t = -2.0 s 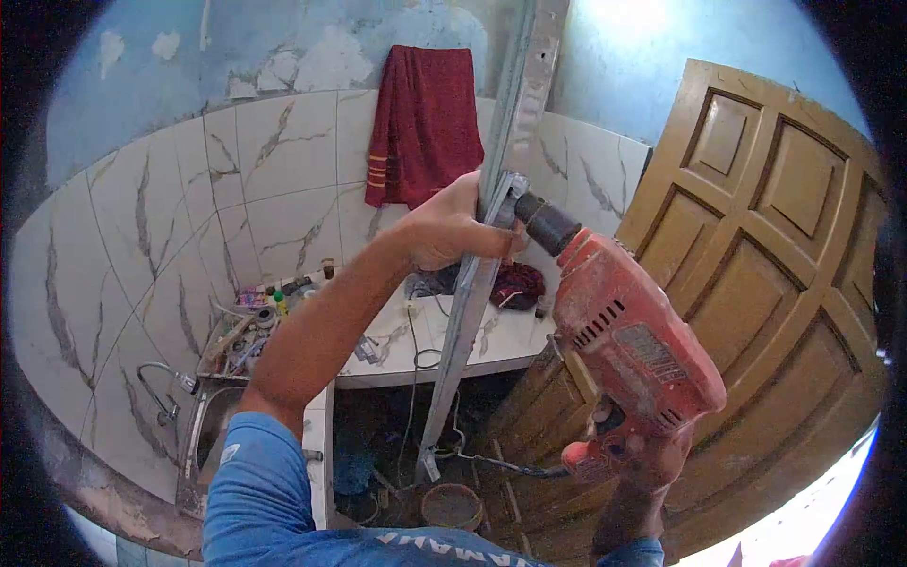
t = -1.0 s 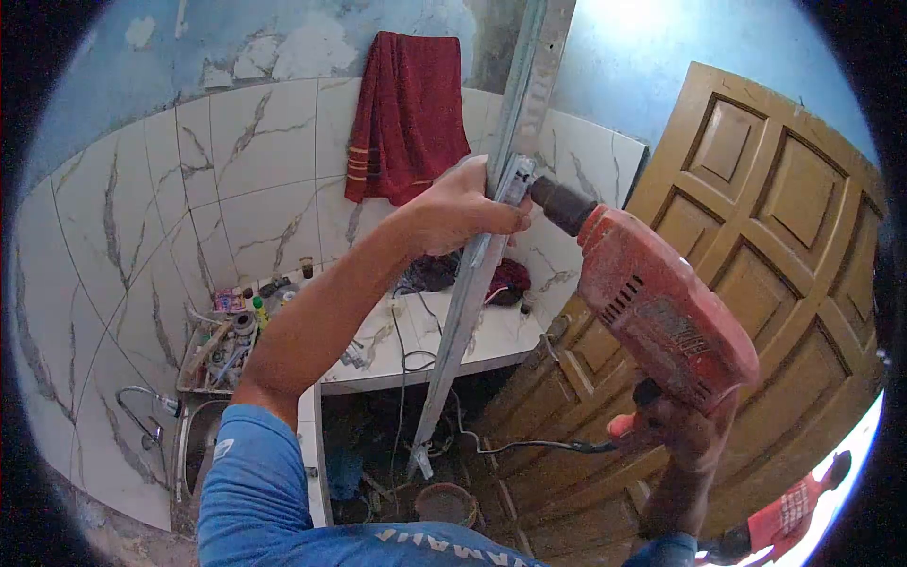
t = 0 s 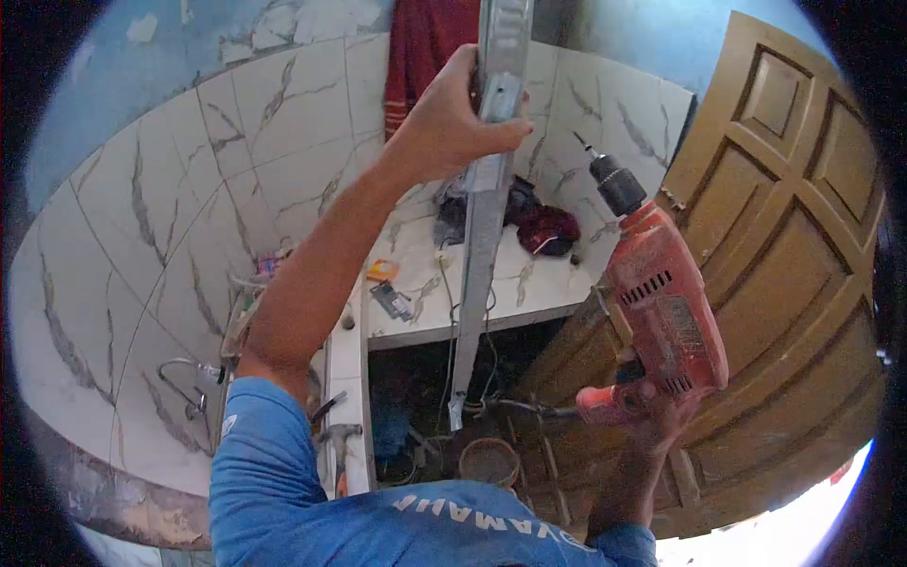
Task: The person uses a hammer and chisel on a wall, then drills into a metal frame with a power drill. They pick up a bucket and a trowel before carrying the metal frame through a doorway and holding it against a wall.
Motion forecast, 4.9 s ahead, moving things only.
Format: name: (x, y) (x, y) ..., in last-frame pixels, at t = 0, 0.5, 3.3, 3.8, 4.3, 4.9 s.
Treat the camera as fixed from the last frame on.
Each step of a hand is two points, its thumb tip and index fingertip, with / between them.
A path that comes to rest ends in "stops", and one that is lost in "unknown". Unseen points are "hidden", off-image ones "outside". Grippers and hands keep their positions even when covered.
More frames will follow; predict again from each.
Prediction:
red power drill: (663, 305) (612, 304) (604, 319) (531, 344) (542, 360) (525, 344)
long metal frame bar: (486, 213) (486, 203) (388, 220) stops
short metal bracket: (495, 128) (458, 105) (351, 166) (422, 300) (412, 324) (283, 354)
left hand: (526, 126)/(506, 69) (503, 117)/(500, 72) (360, 124)/(364, 134) (416, 260)/(439, 257) (398, 289)/(404, 294) (276, 331)/(277, 335)
right hand: (631, 367)/(658, 318) (587, 357)/(619, 320) (596, 365)/(607, 343) (546, 384)/(559, 354) (554, 400)/(557, 374) (542, 380)/(557, 355)

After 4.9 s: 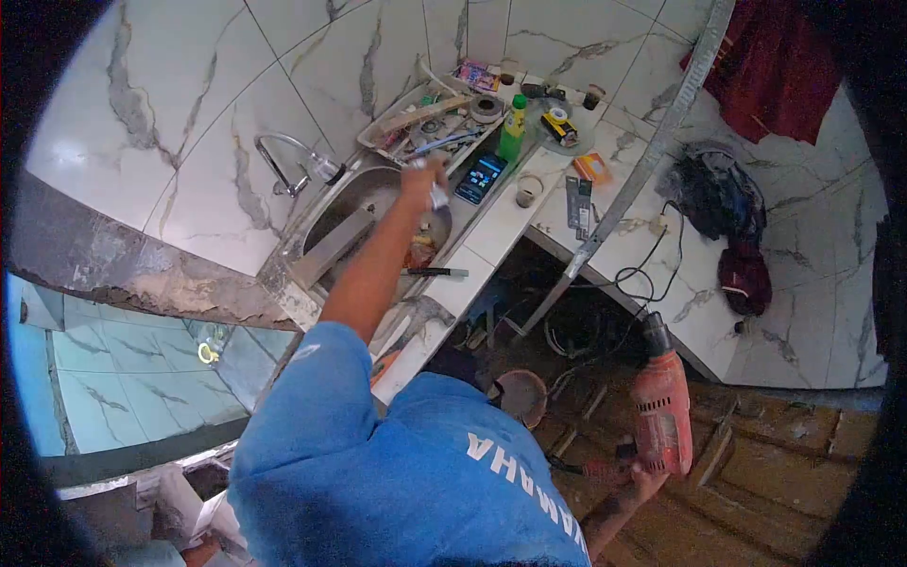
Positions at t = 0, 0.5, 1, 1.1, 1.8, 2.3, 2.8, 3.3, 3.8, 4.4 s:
red power drill: (660, 411) (564, 292) (536, 265) (549, 270) (564, 273) (578, 283) (578, 283) (577, 283) (634, 336) (590, 298)
short metal bracket: (431, 187) (410, 239) (389, 240) (380, 233) (409, 219) (407, 180) (440, 166) stops
left hand: (440, 160)/(439, 165) (408, 207)/(412, 212) (370, 222)/(380, 225) (365, 216)/(376, 213) (398, 203)/(411, 203) (393, 154)/(398, 157) (393, 191)/(383, 187) (439, 166)/(443, 159) (551, 231)/(551, 224) (588, 251)/(590, 235)
right hand: (638, 463)/(666, 445) (562, 328)/(586, 301) (541, 294)/(559, 274) (552, 304)/(570, 284) (570, 309)/(585, 288) (579, 319)/(595, 300) (578, 317)/(594, 299) (576, 318)/(593, 303) (619, 370)/(641, 357) (569, 318)/(599, 315)

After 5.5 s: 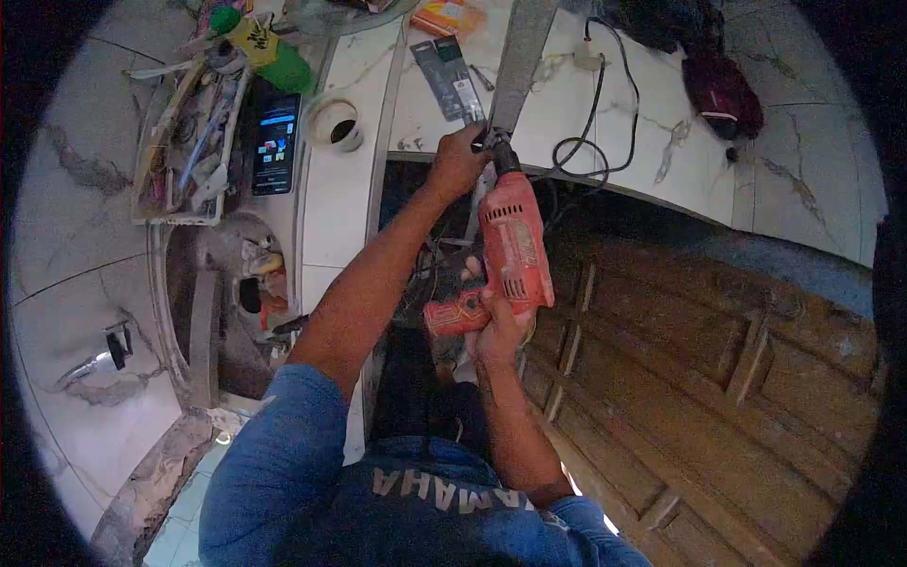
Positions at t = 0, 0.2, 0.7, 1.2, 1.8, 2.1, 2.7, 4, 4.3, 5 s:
red power drill: (513, 244) (508, 243) (496, 239) (505, 249) (525, 275) (552, 305) (598, 329) (542, 305) (512, 335) (415, 351)
short metal bracket: (483, 177) (483, 176) (480, 171) (484, 174) (492, 166) (463, 205) (259, 282) hidden hidden hidden
white cement bucket with trowel: (525, 205) (525, 205) (525, 205) (525, 205) (525, 205) (525, 205) (525, 205) (525, 205) (524, 214) (537, 367)
left hand: (492, 153)/(485, 126) (495, 151)/(487, 126) (496, 148)/(488, 126) (495, 151)/(486, 124) (490, 163)/(478, 155) (470, 190)/(463, 178) (256, 283)/(249, 278) (579, 261)/(560, 259) (541, 312)/(516, 294) (441, 367)/(418, 316)
right hand: (485, 290)/(518, 258) (480, 289)/(528, 258) (474, 286)/(513, 249) (481, 294)/(527, 264) (504, 332)/(554, 294) (522, 364)/(575, 322) (577, 375)/(610, 356) (529, 258)/(538, 242) (547, 228)/(541, 225) (569, 385)/(561, 379)

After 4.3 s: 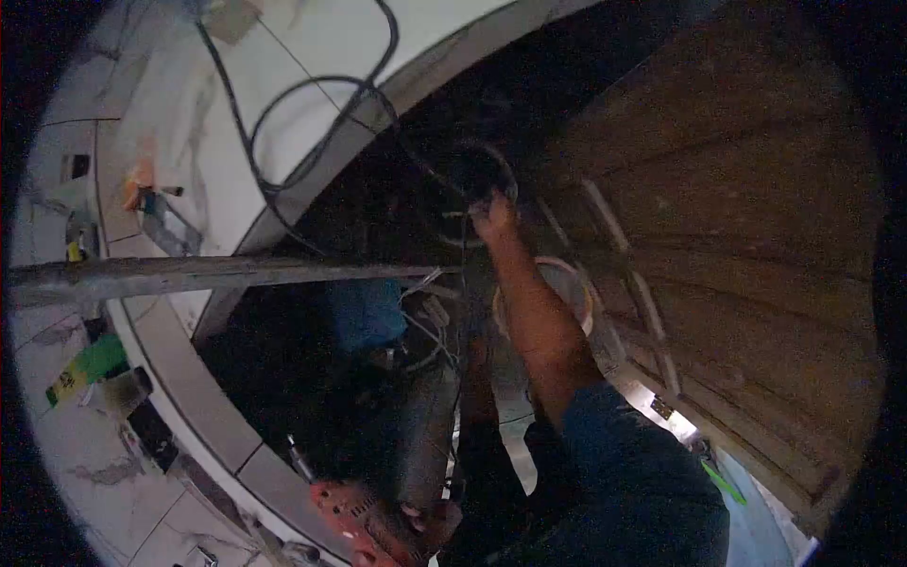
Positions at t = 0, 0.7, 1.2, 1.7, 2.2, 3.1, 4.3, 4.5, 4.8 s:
red power drill: (366, 522) (293, 552) outside hidden outside outside outside outside outside
white cement bucket with trowel: (468, 191) (596, 416) (610, 476) (632, 551) outside (604, 565) (603, 540) (590, 476) (578, 408)
left hand: (409, 454)/(405, 404) (325, 563)/(290, 508) outside/(316, 548) unknown
right hand: (493, 190)/(488, 190) (623, 442)/(619, 418) (626, 498)/(623, 481) outside/(654, 555) outside outside (609, 560)/(613, 540) (593, 487)/(604, 473) (572, 421)/(573, 415)

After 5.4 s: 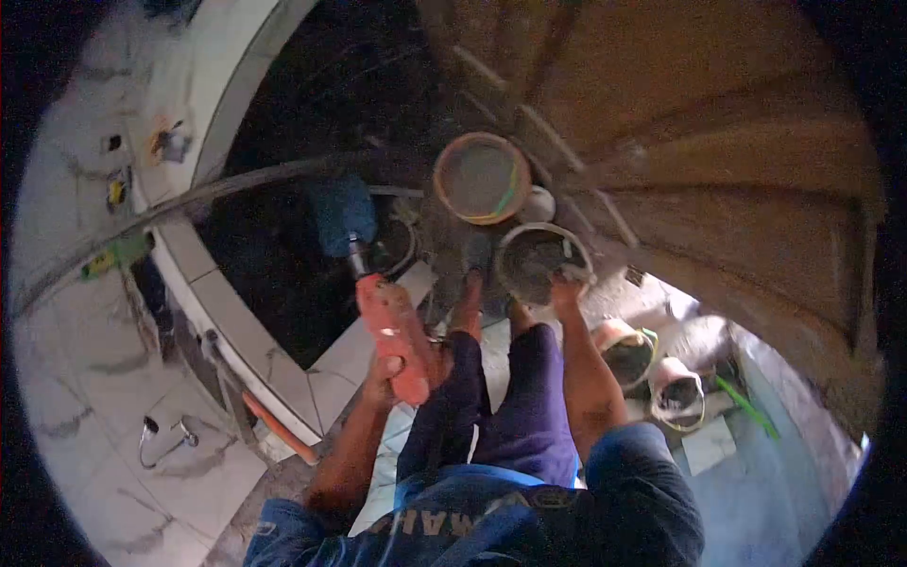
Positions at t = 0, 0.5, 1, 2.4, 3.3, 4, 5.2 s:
red power drill: (394, 333) (398, 321) (426, 321) (493, 235) (445, 197) (417, 172) (416, 170)
long metal frame bar: (177, 206) (177, 206) (177, 206) (177, 173) (229, 125) (257, 137) (247, 138)
white cement bucket with trowel: (543, 264) (559, 272) stops
left hand: (396, 363)/(421, 335) (395, 352)/(417, 311) (425, 346)/(440, 313) (243, 168)/(239, 169) (253, 127)/(244, 124) (220, 132)/(217, 122) (216, 140)/(207, 123)
right hand: (556, 272)/(568, 266) (568, 280)/(581, 277) (502, 336)/(530, 282) (501, 285)/(502, 262) (444, 235)/(444, 221) (424, 191)/(416, 185) (422, 192)/(418, 191)

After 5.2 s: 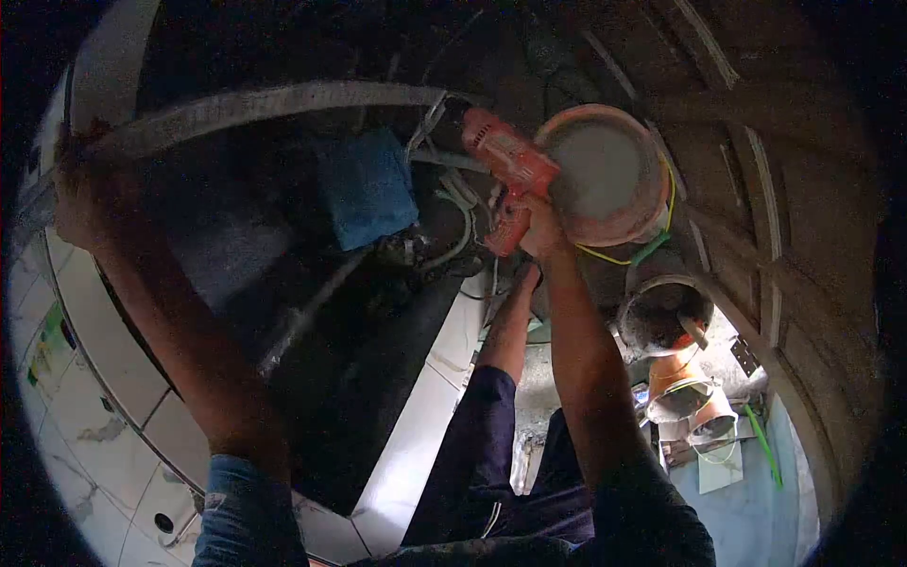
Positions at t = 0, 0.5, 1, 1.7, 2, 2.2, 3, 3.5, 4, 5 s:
red power drill: (507, 156) (514, 158) (515, 160) (536, 199) (662, 356) (719, 437) hidden hidden hidden hidden
long metal frame bar: (149, 133) (153, 133) (142, 144) (62, 218) hidden hidden hidden hidden hidden hidden
short metal bracket: (425, 126) (462, 79) (484, 88) (507, 98) (507, 98) (507, 98) (507, 98) (507, 98) hidden hidden
left hand: (104, 149)/(80, 127) (106, 145)/(83, 126) (102, 148)/(75, 128) (93, 156)/(74, 149) unknown
right hand: (517, 201)/(507, 192) (527, 202)/(510, 187) (529, 207)/(512, 188) (540, 261)/(530, 226) (653, 410)/(647, 371) (697, 492)/(692, 436) unknown

